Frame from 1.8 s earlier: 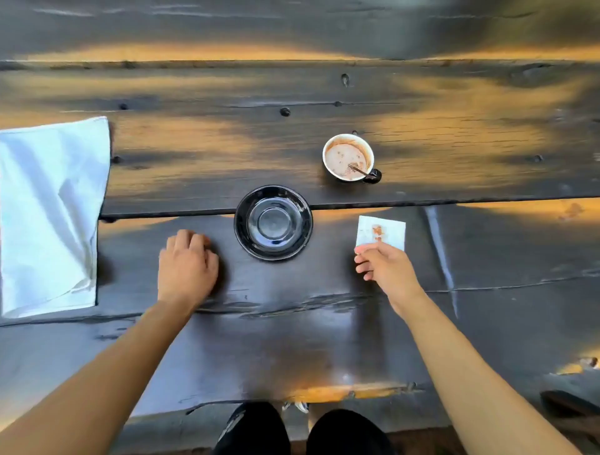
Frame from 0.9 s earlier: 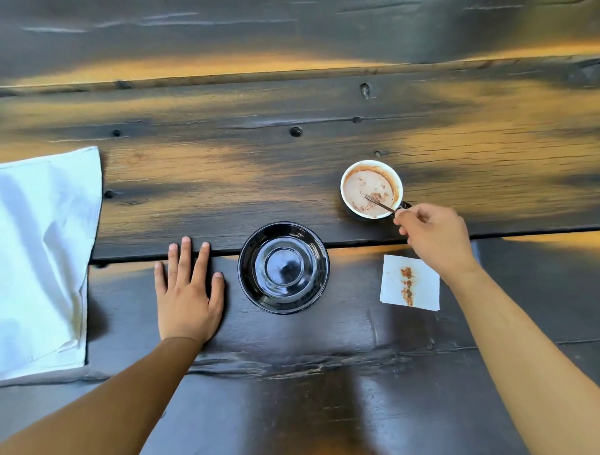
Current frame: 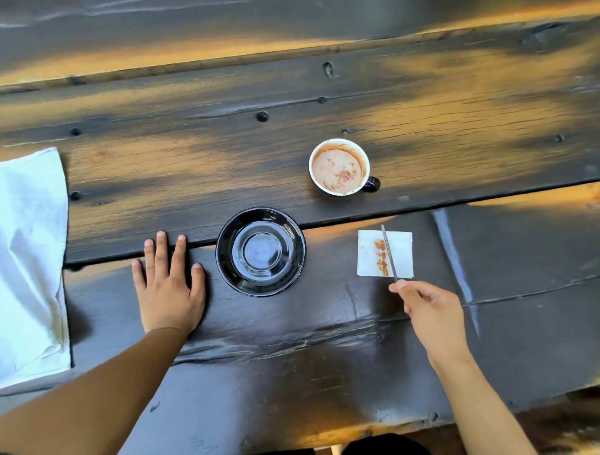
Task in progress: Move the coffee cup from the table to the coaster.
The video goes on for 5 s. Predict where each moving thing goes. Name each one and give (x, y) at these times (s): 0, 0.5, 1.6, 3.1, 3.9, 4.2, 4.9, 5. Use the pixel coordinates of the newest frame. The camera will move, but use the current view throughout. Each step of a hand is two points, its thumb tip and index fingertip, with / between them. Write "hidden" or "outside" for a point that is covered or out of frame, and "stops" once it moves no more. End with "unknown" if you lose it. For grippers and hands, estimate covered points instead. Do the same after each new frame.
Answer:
black coffee cup with white interior: (339, 168) (339, 168) (339, 168) (328, 168) (271, 211) (260, 239) (256, 247) (256, 248)
thin brown stir stick: (390, 255) (384, 270) (380, 285) stops
right hand: (401, 285)/(391, 284) (389, 289)/(382, 304) (388, 259)/(384, 281) (357, 180)/(359, 202) (307, 215)/(316, 239) (293, 234)/(307, 257) (290, 243)/(301, 264) (289, 242)/(302, 264)

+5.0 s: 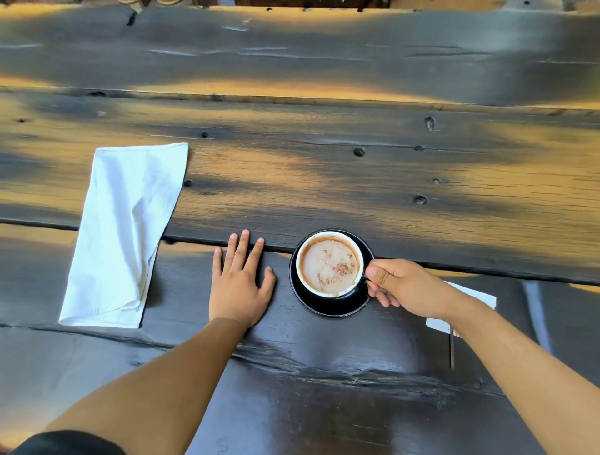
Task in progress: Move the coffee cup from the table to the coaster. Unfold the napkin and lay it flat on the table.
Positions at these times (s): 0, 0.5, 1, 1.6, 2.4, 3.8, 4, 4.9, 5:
left hand: (265, 268)/(258, 240) (265, 268)/(257, 240) (265, 268)/(257, 239) (265, 268)/(257, 239) (265, 268)/(257, 239) (145, 410)/(159, 405) (100, 430)/(93, 447) (62, 323)/(62, 290) (66, 322)/(69, 286)
right hand: (366, 267)/(374, 293) (374, 261)/(373, 280) (376, 267)/(374, 273) (349, 312)/(363, 231) (343, 308)/(356, 232) (263, 424)/(277, 407) (243, 423)/(253, 416) (133, 304)/(151, 293) (133, 298)/(147, 292)

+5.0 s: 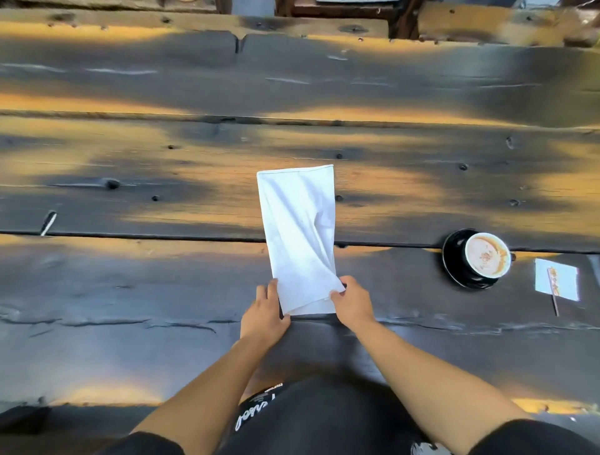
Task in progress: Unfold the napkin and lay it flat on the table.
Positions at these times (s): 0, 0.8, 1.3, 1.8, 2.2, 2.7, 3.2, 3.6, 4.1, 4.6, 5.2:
white cloth napkin: (300, 239) (300, 237) (317, 236) (318, 183) (324, 51) (310, 179) (311, 254) (311, 257) stops
left hand: (288, 313)/(276, 286) (263, 292)/(262, 294) (217, 261)/(226, 262) (203, 157)/(212, 161) outside (200, 213)/(207, 214) (221, 327)/(224, 321) (223, 315)/(227, 321) (249, 222)/(246, 204) (249, 216)/(243, 195) (250, 215)/(244, 193)
right hand: (335, 291)/(337, 285) (353, 259)/(353, 257) (404, 248)/(403, 234) (431, 136)/(425, 136) outside (424, 216)/(414, 210) (402, 333)/(392, 324) (394, 314)/(384, 314) (277, 222)/(279, 208) (256, 214)/(262, 196) (355, 210)/(368, 192)

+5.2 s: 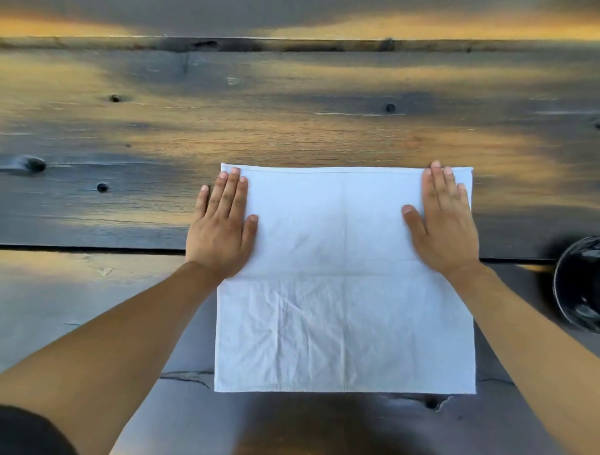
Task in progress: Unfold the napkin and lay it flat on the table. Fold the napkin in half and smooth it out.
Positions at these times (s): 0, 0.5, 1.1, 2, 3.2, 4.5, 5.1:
left hand: (249, 214)/(237, 178) (248, 213)/(239, 178) (252, 214)/(240, 178) (251, 276)/(237, 237) (251, 275)/(237, 237) (248, 331)/(236, 294) (245, 333)/(236, 295)
right hand: (414, 204)/(436, 172) (271, 212)/(278, 179) (398, 206)/(425, 171) (356, 265)/(369, 229) (411, 259)/(428, 228) (271, 335)/(278, 296) (422, 319)/(429, 290)

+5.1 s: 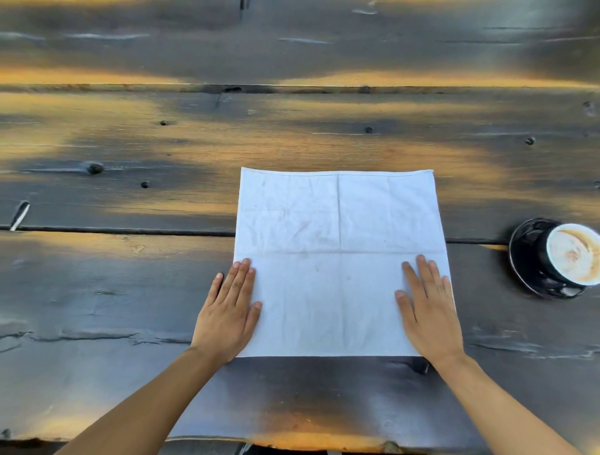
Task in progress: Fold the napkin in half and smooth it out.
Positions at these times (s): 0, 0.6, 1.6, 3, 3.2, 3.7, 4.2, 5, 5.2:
white cloth napkin: (340, 256) (338, 256) (342, 240) (338, 271) stops
left hand: (253, 301)/(246, 269) (234, 188)/(242, 167) (211, 179)/(215, 180) (231, 327)/(227, 320) (233, 324)/(225, 318) (250, 260)/(239, 234) (250, 259)/(235, 231) stops
right hand: (406, 291)/(409, 266) (424, 179)/(423, 159) (471, 175)/(464, 173) (451, 307)/(449, 298) (449, 306)/(451, 293) (286, 250)/(287, 228) (295, 251)/(302, 224) (253, 272)/(261, 242) (289, 271)/(297, 240)

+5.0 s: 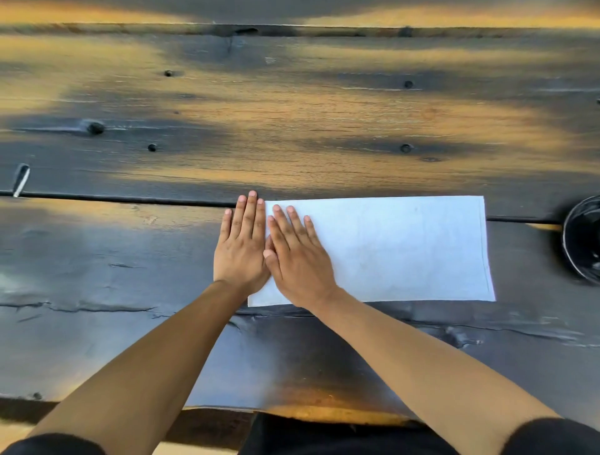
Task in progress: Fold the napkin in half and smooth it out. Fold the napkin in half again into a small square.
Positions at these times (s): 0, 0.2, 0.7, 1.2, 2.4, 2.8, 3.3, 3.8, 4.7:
white cloth napkin: (367, 250) (369, 250) (363, 252) (366, 250) (364, 252) (365, 252) (387, 254) (339, 254) (300, 250)
left hand: (269, 234)/(254, 202) (270, 233)/(255, 201) (269, 231)/(253, 199) (270, 251)/(256, 218) (445, 207)/(444, 188) (474, 208)/(469, 206) (481, 195)/(485, 193) (370, 176)/(372, 184) (246, 208)/(252, 200)
right hand: (274, 247)/(282, 215) (312, 247)/(321, 213) (422, 228)/(441, 204) (285, 245)/(287, 214) (490, 290)/(492, 281) (483, 291)/(483, 289) (491, 293)/(493, 297) (371, 298)/(377, 293) (259, 302)/(255, 288)

